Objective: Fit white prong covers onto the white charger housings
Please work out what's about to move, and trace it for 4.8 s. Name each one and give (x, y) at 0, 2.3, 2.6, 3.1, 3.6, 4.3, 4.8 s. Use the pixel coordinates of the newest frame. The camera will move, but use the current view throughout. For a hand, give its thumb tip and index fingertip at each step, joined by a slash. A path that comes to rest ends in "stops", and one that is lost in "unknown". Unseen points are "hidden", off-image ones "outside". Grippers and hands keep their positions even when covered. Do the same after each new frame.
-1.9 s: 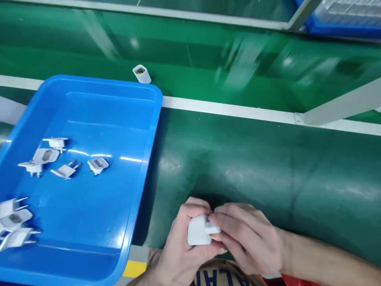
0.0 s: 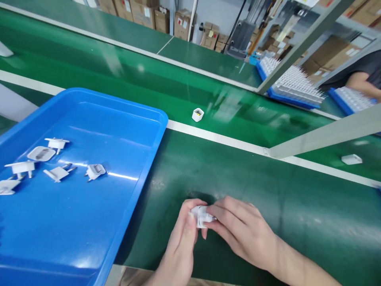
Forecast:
white charger housing: (197, 215) hidden (166, 239) (186, 235) (189, 236) (184, 235) (184, 238)
white prong cover: (206, 216) hidden (179, 238) (197, 231) (199, 233) (194, 235) (198, 236)
white charger housing: (198, 114) (242, 132) (229, 139) (207, 159) stops
right hand: (211, 219)/(205, 216) (224, 136)/(225, 131) (220, 137)/(222, 134) (203, 242)/(196, 227) (203, 231)/(200, 241) (200, 237)/(193, 239) (197, 249)/(192, 227)

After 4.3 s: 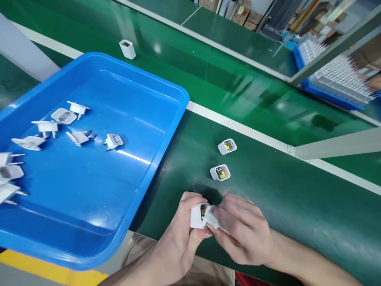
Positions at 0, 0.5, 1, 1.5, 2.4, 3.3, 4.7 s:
white charger housing: (199, 216) (199, 220) (199, 221) (202, 224) (203, 225) (203, 225) hidden
left hand: (204, 225)/(208, 203) (202, 230)/(206, 205) (203, 230)/(207, 204) (208, 230)/(210, 205) (209, 232)/(211, 207) (208, 229)/(210, 207) (198, 216)/(200, 190)
right hand: (217, 221)/(210, 222) (217, 232)/(212, 210) (215, 222)/(209, 215) (218, 228)/(212, 223) (218, 224)/(213, 221) unknown

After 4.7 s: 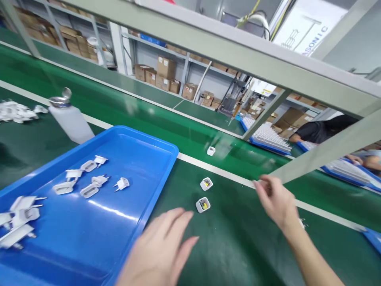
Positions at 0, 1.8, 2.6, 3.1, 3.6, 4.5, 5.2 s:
white charger housing: (211, 151) (192, 224) (189, 226) (192, 233) (193, 236) (196, 238) (265, 222)
white prong cover: (90, 191) (198, 225) (199, 222) (197, 225) (198, 228) (197, 231) (273, 222)
left hand: (189, 238)/(190, 213) (205, 213)/(204, 209) (183, 231)/(191, 216) (193, 228)/(191, 225) (199, 228)/(192, 227) (202, 230)/(194, 224) (200, 208)/(209, 219)
right hand: (240, 173)/(244, 168) (203, 228)/(195, 219) (192, 222)/(189, 206) (196, 224)/(190, 212) (197, 223)/(194, 226) (200, 224)/(197, 234) (231, 236)/(228, 214)

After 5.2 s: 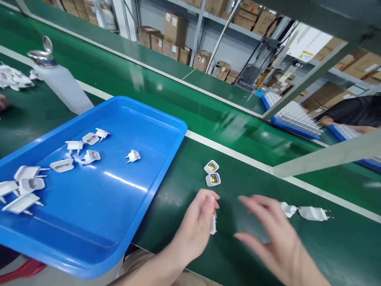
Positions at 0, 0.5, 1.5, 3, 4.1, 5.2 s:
white charger housing: (211, 167) (211, 167) (211, 167) (211, 167) (211, 167) (193, 197)
white charger housing: (213, 180) (215, 181) (218, 210) (214, 217) (221, 223) hidden
white prong cover: (213, 225) (227, 195) (216, 234) (219, 221) (227, 227) hidden
left hand: (209, 191)/(218, 202) (211, 187)/(215, 177) (210, 214)/(215, 200) (209, 211)/(218, 203) (211, 211)/(218, 204) (194, 206)/(187, 180)
right hand: (245, 224)/(242, 200) (233, 188)/(232, 188) (220, 220)/(214, 200) (224, 209)/(217, 207) (230, 213)/(216, 209) (193, 192)/(181, 174)

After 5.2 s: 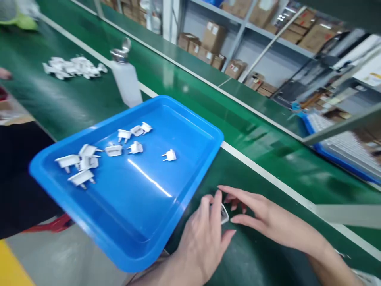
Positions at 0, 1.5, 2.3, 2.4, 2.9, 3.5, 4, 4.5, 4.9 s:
white charger housing: (221, 214) (235, 237) (235, 236) (234, 236) (233, 235) (230, 233) (236, 241) (237, 236) (238, 236)
white prong cover: (170, 155) (244, 240) (241, 240) (241, 238) (238, 238) (240, 238) (245, 247) (249, 256) (255, 243)
left hand: (223, 225)/(221, 195) (231, 232)/(230, 243) (238, 238)/(234, 228) (236, 236)/(234, 229) (232, 240)/(233, 232) (233, 238)/(230, 237) (234, 240)/(236, 228) (237, 240)/(243, 233) (253, 253)/(246, 231)
right hand: (231, 211)/(219, 187) (242, 235)/(242, 236) (243, 238)/(243, 237) (242, 236)/(240, 236) (239, 235)/(239, 243) (242, 238)/(238, 230) (253, 243)/(246, 241) (254, 242)/(248, 244) (260, 227)/(250, 224)

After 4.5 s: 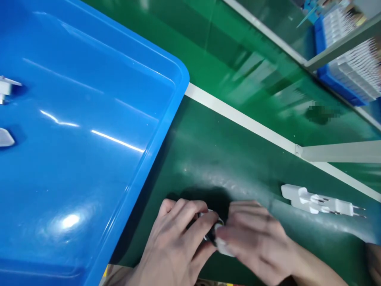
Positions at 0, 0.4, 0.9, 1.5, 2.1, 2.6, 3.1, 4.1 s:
white charger housing: (210, 225) (210, 226) (218, 229) (223, 242) (216, 230) (210, 224) stops
white prong cover: (224, 241) (232, 229) (266, 226) (262, 180) stops
charger circuit board: hidden (218, 237) (225, 250) (247, 263) (249, 235) (226, 231) (232, 233) (224, 227)
left hand: (211, 227)/(218, 217) (228, 245)/(222, 216) (221, 248)/(225, 233) (223, 248)/(238, 234) (219, 242)/(216, 202) (205, 226)/(213, 210) stops
right hand: (230, 235)/(221, 244) (238, 227)/(225, 220) (279, 224)/(270, 221) outside/(270, 274) (252, 245)/(247, 231) (233, 237)/(225, 235) (267, 256)/(222, 239) (240, 242)/(224, 244)

